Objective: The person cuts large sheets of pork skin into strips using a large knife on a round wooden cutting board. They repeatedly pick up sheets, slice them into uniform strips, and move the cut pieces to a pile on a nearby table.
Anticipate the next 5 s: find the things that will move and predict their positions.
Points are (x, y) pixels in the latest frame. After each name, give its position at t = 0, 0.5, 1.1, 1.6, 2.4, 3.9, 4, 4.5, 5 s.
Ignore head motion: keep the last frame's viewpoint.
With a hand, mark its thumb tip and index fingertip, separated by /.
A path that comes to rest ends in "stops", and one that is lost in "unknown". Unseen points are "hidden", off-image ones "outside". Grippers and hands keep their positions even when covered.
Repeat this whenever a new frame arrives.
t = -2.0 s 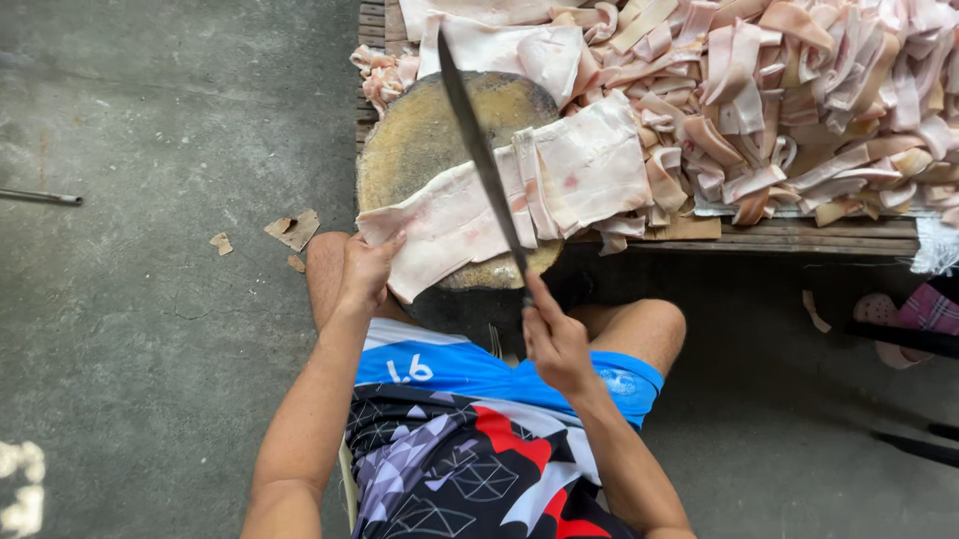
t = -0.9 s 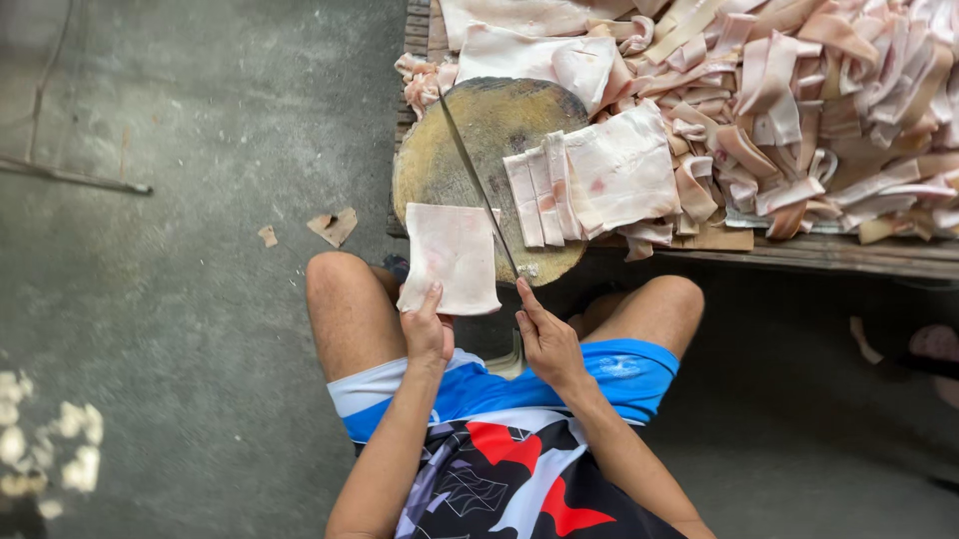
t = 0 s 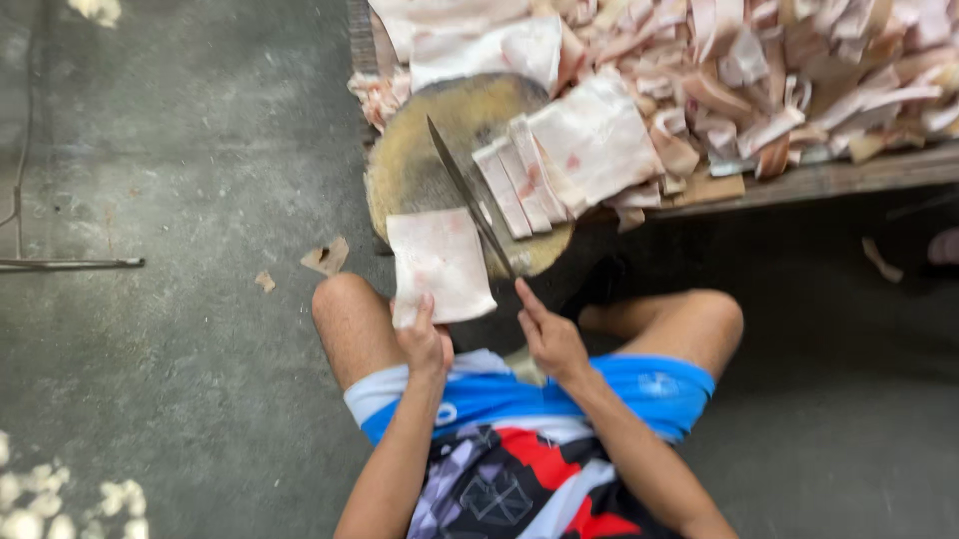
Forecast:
large knife: (477, 214) (481, 195) (621, 132) (555, 191) (705, 114) (472, 198) (472, 180) (445, 219) (605, 183)
pork skin sheet: (439, 266) (447, 241) (439, 224) (442, 230) (451, 227) (442, 216) (444, 230) (442, 232) hidden
left hand: (428, 294)/(413, 281) (415, 233)/(418, 219) (400, 222)/(402, 215) (411, 217)/(414, 211) (404, 222)/(404, 216) (413, 216)/(413, 214) (405, 214)/(408, 210) (386, 236)/(384, 225) (515, 193)/(528, 151)
right hand: (525, 319)/(524, 283) (527, 318)/(529, 279) (560, 335)/(549, 312) (556, 300)/(563, 261) (564, 342)/(565, 310) (517, 300)/(515, 259) (523, 303)/(522, 255) (498, 311)/(498, 270) (622, 288)/(584, 275)

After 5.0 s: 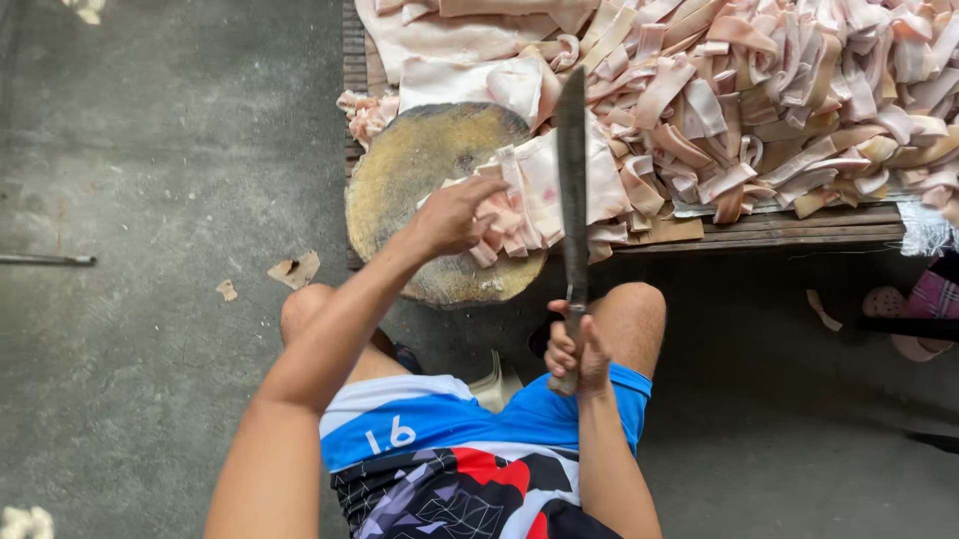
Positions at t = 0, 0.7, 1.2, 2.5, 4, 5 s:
large knife: (574, 217) (632, 230) (622, 261) (689, 258) (479, 229) (492, 208)
pork skin sheet: (590, 177) (590, 177) (590, 177) (590, 177) (437, 256) (447, 253)
bunch of pork skin strips: (494, 214) (475, 238) (475, 250) (606, 151) (538, 173) (538, 173)
left hand: (493, 221)/(507, 184) (431, 266)/(488, 218) (437, 255)/(442, 241) (578, 177)/(581, 175) (387, 241)/(386, 229) (403, 227)/(401, 216)
right hand: (586, 313)/(553, 300) (618, 327)/(595, 328) (612, 317)/(595, 335) (644, 321)/(628, 333) (503, 318)/(508, 281) (517, 311)/(523, 276)

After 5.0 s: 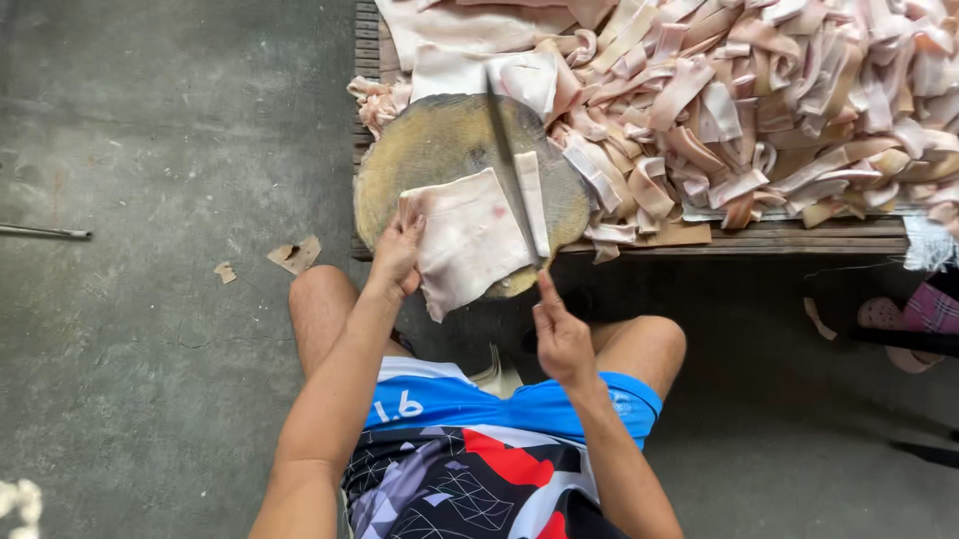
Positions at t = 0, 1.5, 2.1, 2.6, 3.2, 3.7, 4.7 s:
large knife: (515, 195) (489, 185) (485, 222) (522, 186) (644, 177) (520, 231) (490, 229)
pork skin sheet: (466, 240) (456, 234) (437, 234) (449, 231) (442, 220) (447, 235) (442, 226)
bunch of pork skin strips: (532, 202) (531, 201) (531, 201) (558, 192) (546, 186) stops
left hand: (420, 211)/(417, 199) (414, 215)/(415, 207) (404, 216)/(405, 208) (439, 220)/(420, 203) (384, 225)/(388, 217) (395, 222)/(396, 219) (409, 197)/(415, 195)
right hand: (537, 301)/(544, 266) (529, 315)/(535, 272) (521, 327)/(523, 293) (546, 297)/(553, 262) (566, 337)/(587, 299) (539, 306)/(545, 269) (523, 334)/(528, 295)

